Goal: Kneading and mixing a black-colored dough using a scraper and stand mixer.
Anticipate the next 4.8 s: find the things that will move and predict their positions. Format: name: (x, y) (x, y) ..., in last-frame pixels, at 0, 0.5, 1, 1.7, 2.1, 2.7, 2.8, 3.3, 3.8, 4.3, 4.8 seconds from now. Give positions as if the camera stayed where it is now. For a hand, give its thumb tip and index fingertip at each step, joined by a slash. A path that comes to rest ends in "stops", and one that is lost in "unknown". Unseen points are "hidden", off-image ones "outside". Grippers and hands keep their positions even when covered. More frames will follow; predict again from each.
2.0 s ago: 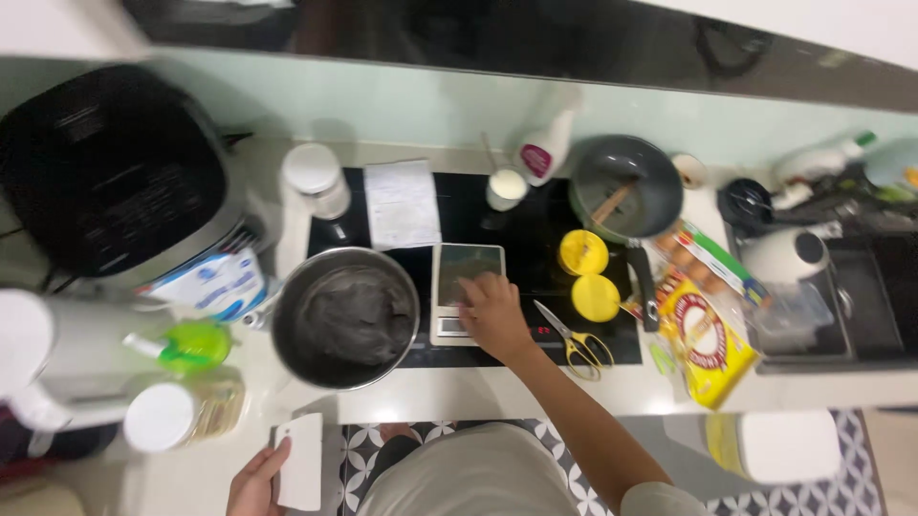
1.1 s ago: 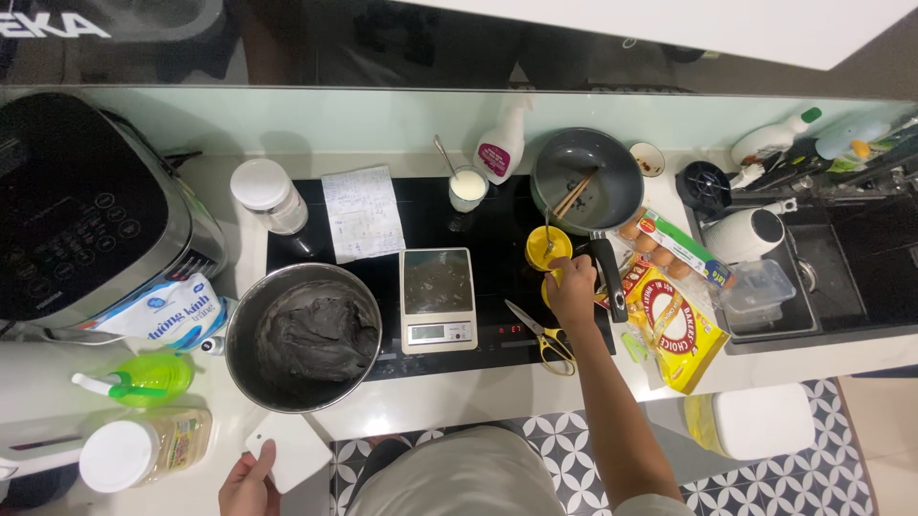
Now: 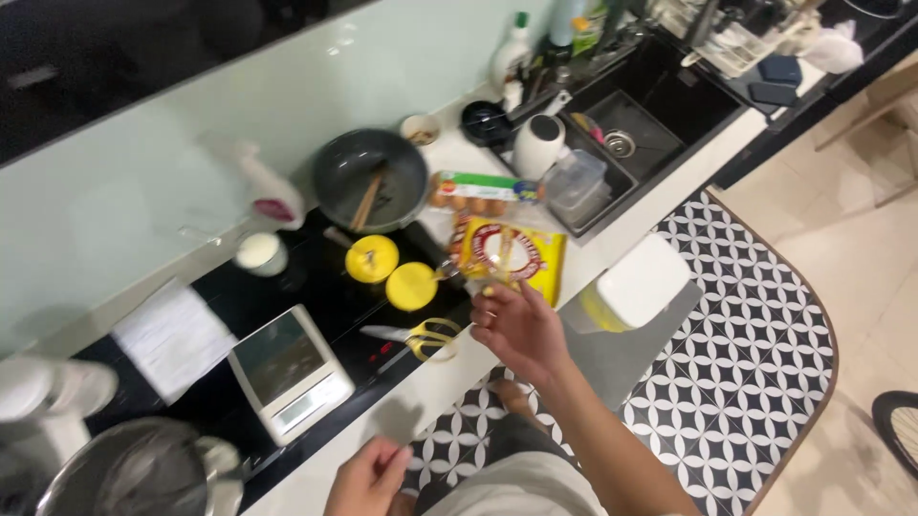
white plastic dough scraper: hidden hidden hidden outside outside outside outside outside outside outside (292, 475)
stainless steel mixing bowl: (129, 480) (129, 480) (129, 480) (129, 480) (129, 480) (129, 480) (129, 480) outside outside outside outside
black dough: (143, 484) (143, 484) (143, 484) (143, 484) (143, 484) (143, 484) (143, 484) outside outside outside outside
digital kitchen scale: (291, 373) (291, 373) (291, 373) (291, 373) (291, 373) (307, 395) (299, 401) (295, 384) stops
left hand: (407, 455)/(399, 464) (619, 144)/(619, 135) (627, 83)/(630, 84) (636, 227)/(578, 191) (531, 394)/(428, 364) outside outside outside outside outside (254, 490)/(263, 481)
right hand: (525, 279)/(493, 293) (790, 229)/(760, 224) (773, 260)/(739, 259) (672, 225)/(594, 249) (537, 354)/(478, 419) (277, 454)/(261, 444) (261, 471)/(238, 457) (161, 467)/(121, 457) outside outside (147, 502)/outside

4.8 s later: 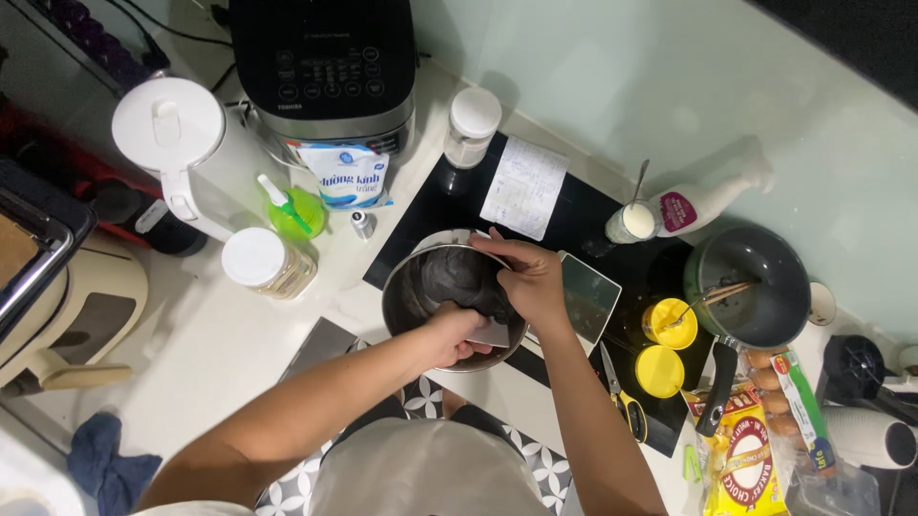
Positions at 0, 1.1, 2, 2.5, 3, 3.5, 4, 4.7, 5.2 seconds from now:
white plastic dough scraper: (485, 333) (433, 289) (448, 262) (456, 248) hidden hidden hidden (446, 263) (375, 306)
stainless steel mixing bowl: (453, 302) (460, 294) (440, 319) (454, 294) (438, 317) (423, 330) (419, 316) (442, 279) (423, 291)
black dough: (459, 284) (485, 288) (442, 318) (464, 299) (452, 316) (448, 337) (433, 329) (459, 300) (435, 291)
left hand: (485, 320)/(489, 321) (424, 288)/(430, 287) (406, 273)/(404, 258) (433, 281)/(430, 264) (452, 253)/(451, 247) (436, 309)/(439, 295) (423, 270)/(425, 264) (430, 291)/(434, 274) (380, 302)/(381, 273)
right hand: (503, 275)/(478, 243) (463, 238)/(444, 217) (472, 264)/(449, 238) (500, 246)/(462, 217) (479, 260)/(440, 231) (459, 293)/(410, 265) (442, 265)/(402, 245) (479, 254)/(448, 228) (462, 264)/(427, 230)

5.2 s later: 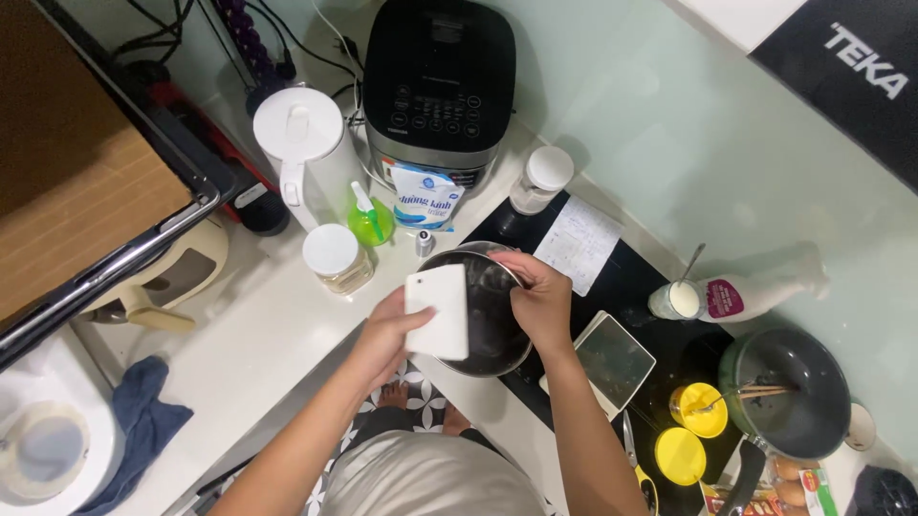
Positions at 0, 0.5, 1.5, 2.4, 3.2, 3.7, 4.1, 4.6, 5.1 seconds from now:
white plastic dough scraper: (438, 311) (382, 311) (296, 312) stops
stainless steel mixing bowl: (480, 310) (482, 314) (479, 310) (528, 308) (520, 291) stops
black dough: (488, 312) (482, 311) (501, 307) (505, 286) (561, 335) (540, 303) (549, 325) (518, 320) (535, 335)
left hand: (437, 311)/(443, 286) (378, 319)/(371, 295) (507, 348)/(485, 270) (482, 284)/(514, 249) (518, 254)/(532, 236) (513, 250)/(546, 253) (531, 290)/(505, 263) (505, 230)/(518, 247) (530, 275)/(493, 251)
right hand: (517, 294)/(495, 257) (529, 299)/(511, 261) (516, 281)/(495, 252) (572, 292)/(565, 251) (616, 280)/(576, 280) (625, 298)/(544, 273) (602, 306)/(555, 287) (643, 297)/(601, 255) (591, 309)/(545, 289)

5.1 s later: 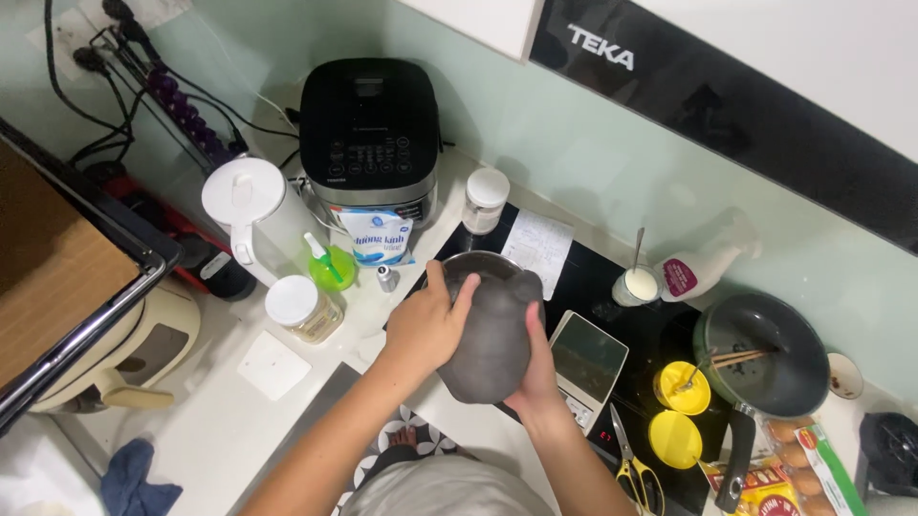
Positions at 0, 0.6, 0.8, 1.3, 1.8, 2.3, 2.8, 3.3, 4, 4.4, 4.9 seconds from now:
black dough: (491, 337) (461, 298) (497, 339) (486, 347) (334, 364) (274, 463) (248, 487) (259, 468) (219, 475) (242, 390) (273, 400)
white-lidded jar of beige granules with yellow label: (304, 308) (304, 308) (304, 308) (304, 308) (304, 308) (304, 308) (300, 303) (388, 106) (375, 114) stops
left hand: (472, 282)/(439, 267) (441, 261)/(447, 265) (480, 294)/(472, 300) (482, 362)/(458, 303) (267, 342)/(285, 340) (209, 473)/(269, 441) (190, 475)/(242, 440) (197, 467)/(246, 431) (153, 477)/(204, 439) (194, 389)/(213, 376) (214, 365)/(249, 358)
right hand: (538, 303)/(495, 293) (548, 291)/(501, 265) (546, 300)/(498, 291) (521, 305)/(518, 339) (404, 338)/(391, 292) (260, 386)/(248, 418) (277, 323)/(301, 275) (370, 99)/(408, 29) (336, 362)/(314, 340) (260, 353)/(237, 356) (280, 318)/(262, 354)

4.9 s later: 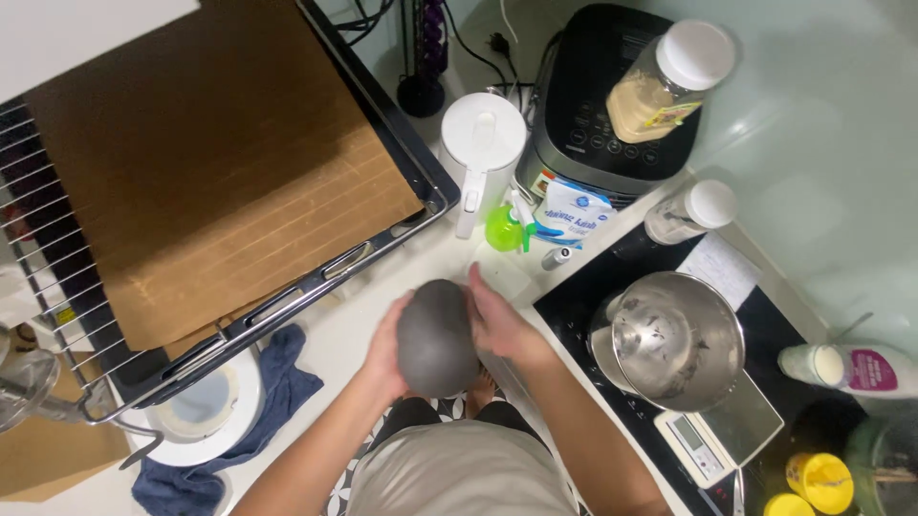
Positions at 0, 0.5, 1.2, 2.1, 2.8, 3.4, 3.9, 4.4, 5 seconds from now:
white plastic dough scraper: (505, 280) (505, 280) (519, 313) (600, 310) (612, 373) (605, 377) (611, 368) (640, 378) (426, 284)
stainless steel mixing bowl: (670, 341) (670, 341) (660, 340) (631, 332) (644, 344) (641, 352) (646, 336) (643, 338) (628, 334)
black dough: (438, 340) (431, 293) (421, 284) stops
left hand: (405, 290)/(433, 295) (426, 297)/(403, 285) (508, 335)/(530, 318) (592, 304)/(589, 304) (629, 371)/(622, 349) (624, 374)/(621, 360) (625, 367)/(622, 344) (661, 371)/(660, 369) (420, 302)/(426, 291)
right hand: (474, 267)/(438, 292) (596, 341)/(612, 318) (731, 347)/(734, 297) (671, 316)/(655, 274) (712, 351)/(706, 316) (702, 354)/(722, 314) (695, 342)/(698, 307) (702, 337)/(712, 309) (694, 323)/(702, 306)

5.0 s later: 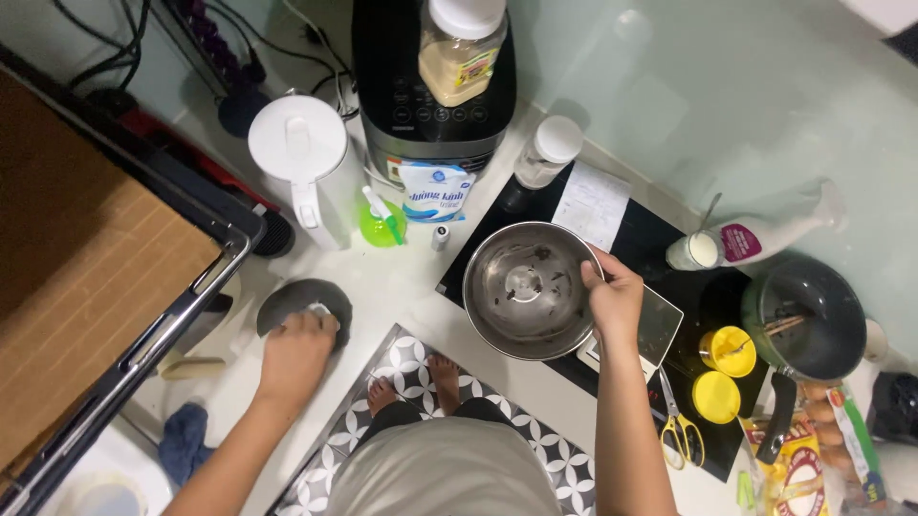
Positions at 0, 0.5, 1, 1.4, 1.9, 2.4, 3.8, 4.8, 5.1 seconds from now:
white plastic dough scraper: (320, 311) (382, 278) (367, 289) stops
stainless steel mixing bowl: (532, 291) (531, 297) (491, 315) (488, 313) (501, 322) (501, 327) (507, 318) (547, 286) (623, 232)
left hand: (316, 333)/(319, 320) (390, 298)/(367, 273) (456, 309)/(462, 312) (459, 316)/(461, 319) (505, 285)/(507, 279) (516, 307)/(518, 304) (464, 312)/(472, 306) (442, 353)/(441, 337) (293, 380)/(298, 369)
right hand: (584, 261)/(586, 243) (564, 260)/(559, 248) (514, 277)/(493, 251) (513, 266)/(490, 245) (553, 319)/(553, 287) (548, 278)/(545, 270) (555, 276)/(554, 262) (605, 269)/(606, 262) (678, 238)/(689, 232)

